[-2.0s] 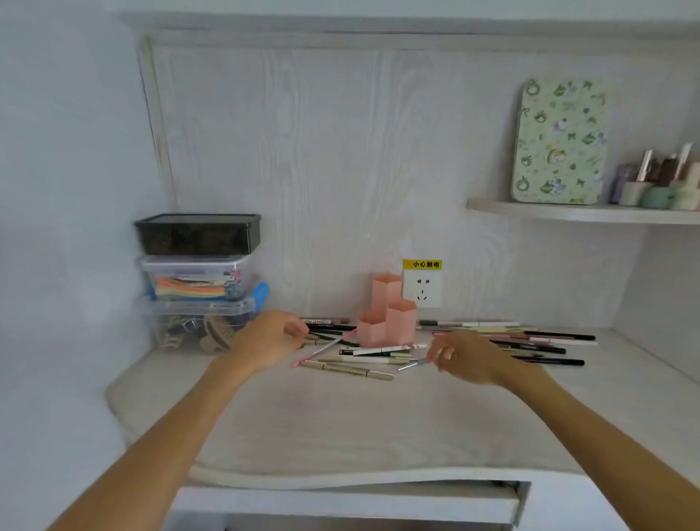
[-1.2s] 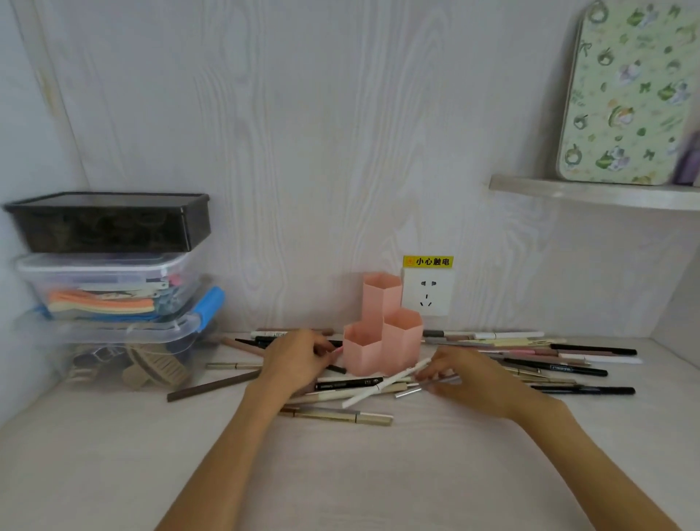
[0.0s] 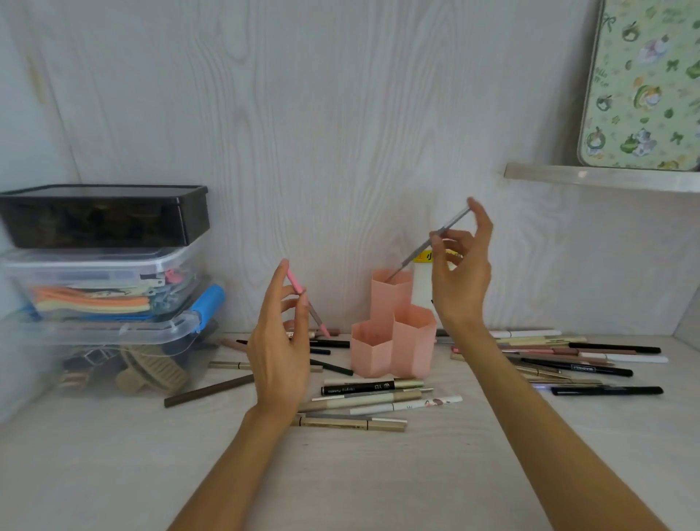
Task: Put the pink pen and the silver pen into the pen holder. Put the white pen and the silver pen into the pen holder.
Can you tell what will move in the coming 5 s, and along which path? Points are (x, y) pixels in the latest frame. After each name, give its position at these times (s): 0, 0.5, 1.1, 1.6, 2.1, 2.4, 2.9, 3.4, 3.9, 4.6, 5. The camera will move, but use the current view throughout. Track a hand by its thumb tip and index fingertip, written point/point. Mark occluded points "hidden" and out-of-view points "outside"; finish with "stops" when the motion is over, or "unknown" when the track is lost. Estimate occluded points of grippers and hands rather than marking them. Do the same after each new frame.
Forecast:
pink and silver pen: (308, 305) (301, 254) (374, 272) stops
slim silver pen: (429, 243) (411, 268) stops
white pen with floral end: (407, 405) (407, 405) (397, 405) (413, 374) (451, 257) (405, 274) (404, 276) hidden hidden hidden hidden
cream pen with gold cap: (361, 401) (361, 401) (361, 401) (365, 401) (372, 386) (369, 377) (344, 361) (357, 234) (382, 267) stops
gray pen with silver ends: hidden hidden hidden hidden (378, 397) (378, 397) (378, 397) (378, 397) (378, 399) (403, 370) (436, 240)
gray pen with silver ends: (339, 416) (339, 416) (339, 416) (339, 416) (339, 416) (339, 416) (339, 416) (339, 416) (339, 416) (328, 410) (338, 396)
left hand: (309, 298)/(283, 262) (292, 248)/(243, 225) (356, 279)/(352, 251) (320, 406)/(308, 401) (323, 370)/(323, 376) (322, 349)/(324, 348) (301, 326)/(304, 316) (327, 202)/(314, 187) (375, 273)/(377, 250) (326, 409)/(321, 397) (320, 395)/(316, 385)
right hand: (437, 236)/(471, 200) (450, 296)/(441, 297) (440, 404)/(438, 396) (445, 356)/(441, 347) (494, 249)/(512, 244) (410, 267)/(408, 261) (443, 335)/(447, 340) (414, 402)/(414, 382) (414, 401)/(415, 382) (450, 341)/(440, 339) (480, 216)/(492, 209)

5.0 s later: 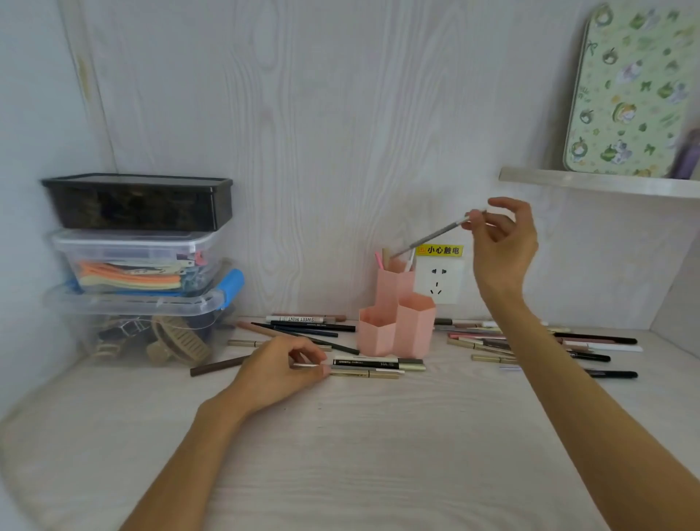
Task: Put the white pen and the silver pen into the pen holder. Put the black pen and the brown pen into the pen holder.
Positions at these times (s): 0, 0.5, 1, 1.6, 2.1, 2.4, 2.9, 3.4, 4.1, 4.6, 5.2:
gray pen with silver ends: (437, 233) (405, 261) (406, 263) (406, 263) (406, 263) (406, 263) (406, 263) (406, 263) hidden hidden hidden
gray pen with silver ends: (348, 368) (353, 369) (360, 371) (370, 372) (394, 222) (404, 266) hidden hidden hidden hidden hidden
black pen with gold cap: (378, 365) (378, 365) (378, 365) (417, 370) (416, 370) (420, 371) (417, 372) (447, 300) (405, 261) hidden hidden
gold-brown pen with dark bands: (348, 373) (348, 373) (348, 373) (348, 373) (348, 373) (348, 373) (403, 378) (386, 363) (384, 363) (377, 348) (386, 259)
white pen with dark gray cap: (388, 359) (388, 359) (388, 359) (388, 359) (388, 359) (388, 359) (388, 359) (388, 359) (388, 359) (388, 359) (408, 363)
left hand: (330, 369)/(327, 361) (309, 363)/(317, 360) (329, 376)/(334, 365) (323, 367)/(327, 365) (377, 191)/(360, 186) (405, 266)/(400, 263) (365, 388)/(357, 371) (345, 360)/(349, 358) (347, 356)/(349, 355) (336, 334)/(345, 328) (375, 236)/(369, 220)
right hand: (476, 212)/(487, 206) (409, 263)/(409, 250) (392, 376)/(381, 355) (433, 380)/(423, 364) (429, 380)/(422, 364) (429, 379)/(422, 364) (440, 381)/(426, 363) (463, 309)/(455, 304) (411, 252)/(406, 231) (430, 351)/(437, 346) (431, 362)/(434, 358)

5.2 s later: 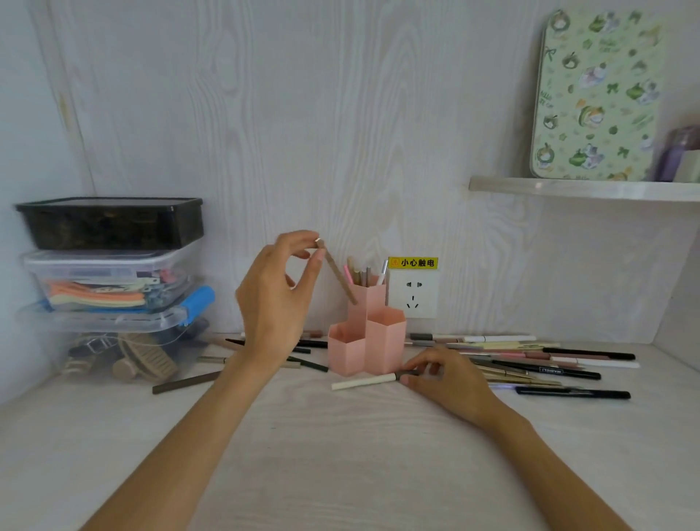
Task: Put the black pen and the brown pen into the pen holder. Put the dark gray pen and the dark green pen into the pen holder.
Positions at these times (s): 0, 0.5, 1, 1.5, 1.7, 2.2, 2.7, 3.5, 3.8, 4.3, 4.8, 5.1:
gold-brown pen with dark bands: (337, 272) (356, 269) (352, 269) hidden hidden hidden hidden hidden hidden hidden hidden hidden
white pen with dark gray cap: (375, 380) (376, 379) (375, 379) (387, 305) (372, 301) (342, 309) (333, 320) stops
dark gray-brown pen: (191, 382) (191, 382) (191, 382) (191, 382) (191, 382) (177, 403) (212, 403) (336, 323) (344, 313) stops
dark green pen: (304, 362) (304, 362) (304, 362) (307, 373) (324, 381) (327, 380) (330, 374) (339, 375) (339, 375) (348, 365) (403, 241) (376, 273)
pale beige pen with dark bands: (221, 360) (221, 360) (221, 360) (221, 360) (221, 360) (221, 360) (221, 360) (221, 360) (221, 360) (292, 376) (310, 388) (310, 388)
left hand: (322, 249)/(316, 233) (349, 255)/(351, 245) (285, 339)/(292, 316) (297, 374)/(314, 363) (311, 381)/(328, 359) (286, 355)/(299, 342) (193, 413)/(195, 397) (341, 320)/(332, 314) (323, 305)/(316, 286) (268, 371)/(279, 357) (268, 367)/(287, 346) (258, 357)/(268, 351)
right hand: (398, 379)/(401, 375) (397, 378)/(402, 376) (400, 376)/(398, 371) (414, 304)/(408, 291) (387, 284)/(388, 262) (334, 294)/(338, 274) (343, 387)/(346, 369) (371, 382)/(374, 382) (370, 380)/(372, 379) (380, 362)/(376, 361) (430, 214)/(424, 216) (376, 251)/(373, 258)

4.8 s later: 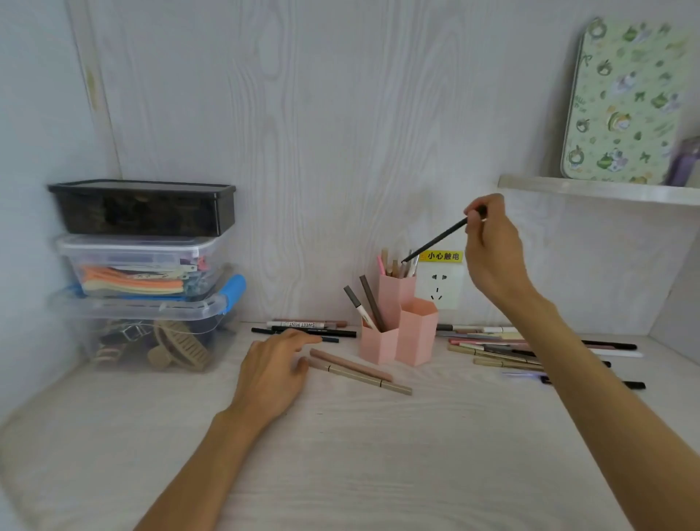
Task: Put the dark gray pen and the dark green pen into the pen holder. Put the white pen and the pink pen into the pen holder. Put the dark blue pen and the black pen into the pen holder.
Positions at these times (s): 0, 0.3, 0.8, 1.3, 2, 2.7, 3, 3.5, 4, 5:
dark green pen: (444, 235) (407, 266) (408, 269) (408, 269) hidden hidden hidden hidden hidden hidden
pale beige pen with dark bands: (355, 376) (353, 376) (348, 374) (348, 312) (407, 267) hidden hidden hidden hidden hidden
dusty pink pen: (352, 365) (352, 365) (349, 364) (382, 380) (383, 379) (396, 355) (479, 286) (417, 291) (424, 293) (424, 293)
dark blue pen: (293, 334) (293, 334) (293, 334) (293, 334) (293, 334) (293, 334) (303, 352) (321, 358) (306, 354) (291, 291)
black pen with white lettering: (317, 332) (317, 332) (317, 332) (317, 332) (317, 332) (317, 332) (317, 332) (317, 332) (312, 340) (405, 382)
left hand: (305, 355)/(322, 335) (294, 346)/(302, 340) (319, 361)/(317, 354) (286, 296)/(287, 291) (381, 266)/(394, 250) (304, 343)/(308, 320) (308, 343)/(310, 336) (313, 353)/(301, 335) (284, 352)/(284, 348) (273, 267)/(251, 254)
right hand: (475, 210)/(467, 212) (411, 244)/(404, 251) (368, 358)/(364, 350) (401, 381)/(404, 375) (403, 380)/(402, 375) (411, 343)/(408, 344) (507, 264)/(510, 249) (414, 273)/(412, 274) (337, 332)/(319, 325) (423, 392)/(421, 381)

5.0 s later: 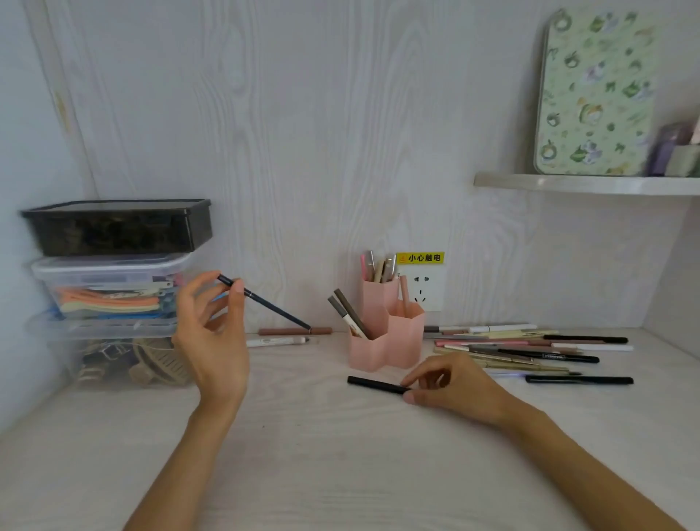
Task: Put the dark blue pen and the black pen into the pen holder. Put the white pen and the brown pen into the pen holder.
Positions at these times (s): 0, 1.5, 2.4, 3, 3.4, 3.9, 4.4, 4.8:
dark blue pen: (265, 303) (368, 267) hidden hidden hidden hidden hidden hidden
black pen with white lettering: (389, 388) (409, 365) (388, 269) (387, 272) (387, 272) hidden hidden hidden
white pen with black print: (276, 342) (304, 358) (288, 353) (263, 362) (264, 373) (275, 372) (321, 271) (355, 314)
reddish-brown pen: (295, 331) (295, 331) (295, 331) (287, 332) (300, 362) (387, 397) (413, 397) (413, 396)
left hand: (238, 281)/(215, 270) (285, 361)/(291, 352) (273, 353)/(271, 339) (236, 367)/(238, 352) (239, 368)/(237, 350) (250, 370)/(259, 364) (316, 248)/(316, 241) (350, 296)/(345, 288)
right hand: (401, 398)/(398, 388) (429, 367)/(421, 356) (387, 258)/(385, 266) (300, 342)/(298, 327) (297, 363)/(292, 346) (396, 405)/(386, 393) (425, 410)/(422, 391) (425, 407)/(422, 385)

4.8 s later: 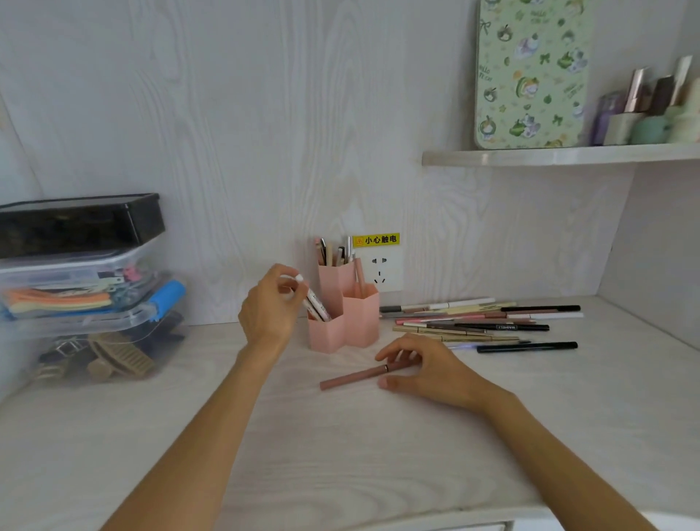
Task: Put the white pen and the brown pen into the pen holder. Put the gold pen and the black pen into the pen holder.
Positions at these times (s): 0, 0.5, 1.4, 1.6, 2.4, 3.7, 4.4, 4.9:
white pen with black print: (312, 298) (309, 296) (261, 304) (263, 304) (273, 303) (298, 308) (289, 310) (289, 310)
reddish-brown pen: (370, 372) (369, 369) (293, 288) (295, 286) (305, 279) (349, 293) (338, 292) (338, 292)
slim gold pen: hidden hidden hidden hidden (464, 340) (346, 234) hidden hidden
glossy black pen: (527, 347) (527, 347) (527, 347) (527, 347) (527, 347) (527, 347) (533, 377) (398, 348)
pink hexagonal pen holder: (341, 307) (341, 307) (297, 314) (297, 313) (307, 311) (330, 320) (320, 318) (320, 318)
left hand: (304, 280)/(299, 272) (331, 331)/(325, 320) (284, 332)/(264, 318) (290, 332)/(262, 314) (322, 297)/(254, 286) (319, 349)/(306, 302) (328, 350)/(311, 315) (319, 349)/(297, 320)
right hand: (376, 381)/(374, 361) (388, 367)/(386, 362) (301, 272)/(299, 261) (306, 279)/(304, 261) (452, 345)/(437, 330) (350, 224)/(354, 191) (513, 381)/(500, 361) (383, 352)/(379, 347)

